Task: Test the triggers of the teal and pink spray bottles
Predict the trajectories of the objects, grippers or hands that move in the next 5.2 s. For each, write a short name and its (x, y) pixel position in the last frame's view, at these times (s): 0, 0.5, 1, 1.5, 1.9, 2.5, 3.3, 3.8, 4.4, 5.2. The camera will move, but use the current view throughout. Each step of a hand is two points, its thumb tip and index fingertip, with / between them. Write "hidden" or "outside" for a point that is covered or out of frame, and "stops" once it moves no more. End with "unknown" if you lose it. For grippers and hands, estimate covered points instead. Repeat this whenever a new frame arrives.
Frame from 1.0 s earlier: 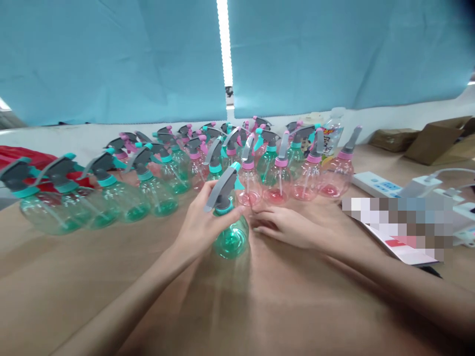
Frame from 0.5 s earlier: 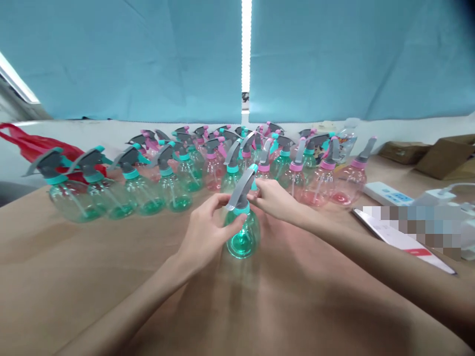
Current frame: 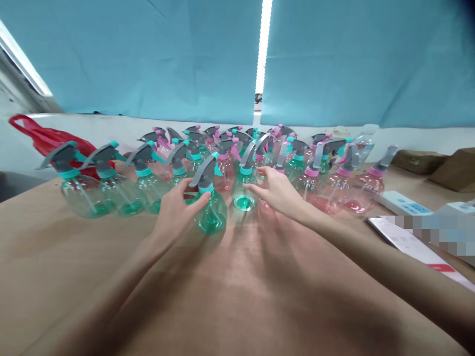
teal spray bottle: (209, 198) (215, 183) (215, 180) (213, 177) stops
teal spray bottle: (245, 180) (244, 181) (244, 181) (243, 205) (255, 256) (290, 227) (282, 219) (276, 213) stops
left hand: (210, 192)/(204, 186) (215, 176)/(212, 172) (214, 173)/(212, 170) (228, 204)/(218, 183) (269, 228)/(265, 211) (294, 209)/(298, 195) (287, 207)/(287, 205) (279, 201)/(275, 200) (279, 202)/(292, 182) (280, 201)/(289, 188)
right hand: (248, 185)/(255, 170) (239, 183)/(246, 176) (237, 185)/(246, 184) (238, 211)/(242, 199) (244, 293)/(247, 245) (290, 245)/(280, 230) (283, 235)/(272, 226) stops

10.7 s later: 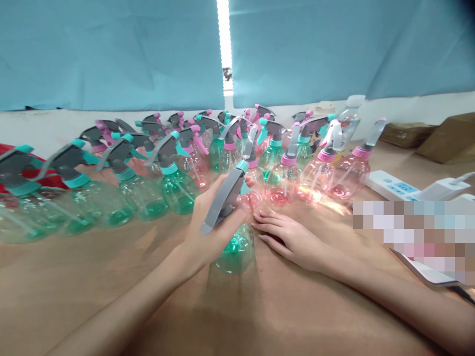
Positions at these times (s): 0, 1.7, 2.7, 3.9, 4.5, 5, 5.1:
teal spray bottle: (233, 223) (233, 225) (232, 224) (235, 229) (237, 229) (219, 233) (218, 221)
left hand: (242, 208)/(238, 205) (242, 205)/(244, 203) (243, 205)/(243, 201) (244, 207)/(246, 208) (244, 204)/(251, 191) (234, 235)/(224, 196) (210, 240)/(200, 205)
right hand: (263, 237)/(250, 232) (263, 237)/(250, 229) (263, 237)/(250, 231) (263, 236)/(250, 230) (258, 255)/(248, 222) (218, 251)/(222, 210) (214, 236)/(221, 201)

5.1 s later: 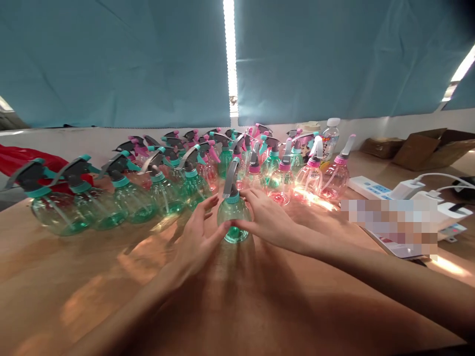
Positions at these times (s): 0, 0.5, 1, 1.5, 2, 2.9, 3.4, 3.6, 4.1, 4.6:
teal spray bottle: (234, 208) (225, 185) (224, 180) (228, 173) stops
pink spray bottle: (254, 177) (254, 177) (254, 177) (255, 175) (258, 187) (266, 220) (262, 214) stops
left hand: (228, 221)/(219, 198) (213, 239)/(218, 234) (227, 218)/(230, 216) (264, 174)/(243, 171) (260, 180)/(247, 182) (270, 203)/(274, 184) (270, 203)/(277, 179) (266, 204)/(278, 180) (265, 205)/(275, 186) (261, 204)/(268, 199)
right hand: (230, 221)/(234, 195) (222, 193)/(231, 181) (221, 192)/(229, 176) (295, 222)/(292, 216) (293, 213)/(289, 205) (276, 253)/(261, 218) (275, 235)/(264, 222) stops

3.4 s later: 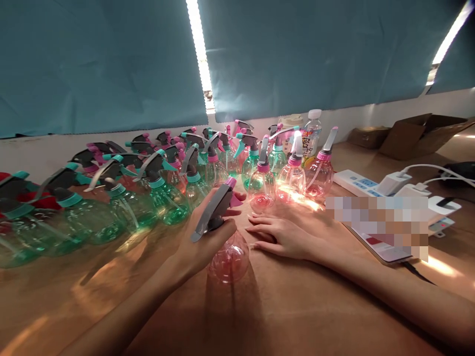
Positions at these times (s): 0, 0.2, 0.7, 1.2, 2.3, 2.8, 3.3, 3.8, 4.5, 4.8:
pink spray bottle: (226, 237) (226, 237) (225, 236) (222, 237) (222, 234) (222, 234) (222, 235) (226, 232) (225, 227) (226, 227)
left hand: (237, 221)/(246, 190) (233, 221)/(248, 191) (233, 222)/(245, 198) (228, 222)/(236, 214) (233, 222)/(244, 199) (232, 218)/(243, 191) (233, 220)/(241, 190) (235, 218)/(244, 201) (233, 210)/(239, 191) (236, 212)/(244, 207)

